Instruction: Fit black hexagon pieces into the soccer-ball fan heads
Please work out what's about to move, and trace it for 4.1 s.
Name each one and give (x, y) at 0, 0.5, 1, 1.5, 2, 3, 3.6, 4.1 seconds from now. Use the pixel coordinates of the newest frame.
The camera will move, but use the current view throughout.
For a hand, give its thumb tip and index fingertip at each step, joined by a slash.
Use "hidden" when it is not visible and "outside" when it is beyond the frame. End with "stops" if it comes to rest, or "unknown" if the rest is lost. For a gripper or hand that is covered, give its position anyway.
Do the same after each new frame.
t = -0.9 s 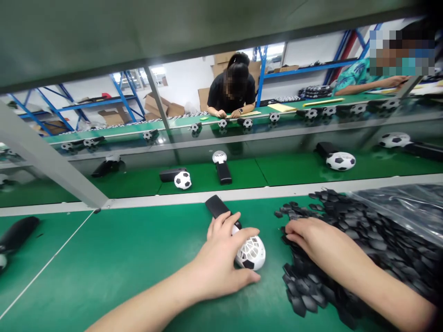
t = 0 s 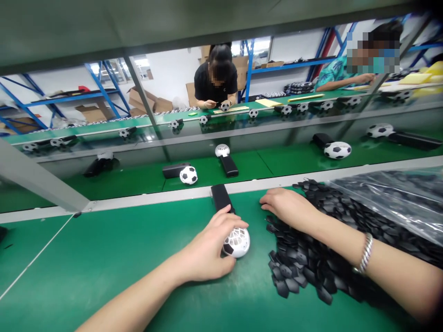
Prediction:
soccer-ball fan with black handle: (231, 228) (230, 226) (231, 226) (234, 227) (234, 229) (227, 224) (228, 225) (191, 162)
soccer-ball fan with black handle: (226, 160) (226, 160) (226, 160) (226, 160) (226, 160) (226, 160) (226, 160) (291, 145)
black hexagon piece: hidden (263, 229) (243, 246) (242, 248) (235, 250) (213, 236) hidden hidden
black hexagon piece: hidden hidden hidden hidden (270, 202) (228, 237) (229, 235) hidden
left hand: (227, 259)/(250, 230) (235, 262)/(247, 225) (247, 262)/(247, 224) (243, 255)/(252, 235) (238, 262)/(247, 235) (230, 250)/(233, 218) (228, 244)/(235, 225) (195, 165)/(188, 160)
right hand: (266, 205)/(263, 208) (263, 229)/(257, 231) (247, 243)/(249, 250) (245, 247)/(250, 250) (274, 200)/(272, 203) (234, 233)/(230, 240) (228, 230)/(232, 223) (293, 147)/(296, 145)

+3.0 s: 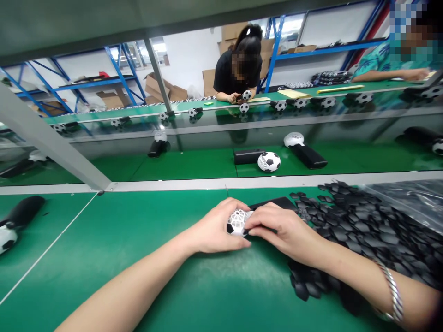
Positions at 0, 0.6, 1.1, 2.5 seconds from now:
soccer-ball fan with black handle: (246, 219) (247, 219) (208, 152) (234, 155)
soccer-ball fan with black handle: (302, 149) (302, 149) (322, 141) (251, 225)
left hand: (248, 244)/(252, 213) (245, 238)/(254, 220) (212, 155)/(204, 149) (258, 242)/(251, 199)
right hand: (253, 228)/(248, 234) (246, 224)/(251, 217) (323, 144)/(327, 142) (278, 234)/(260, 239)

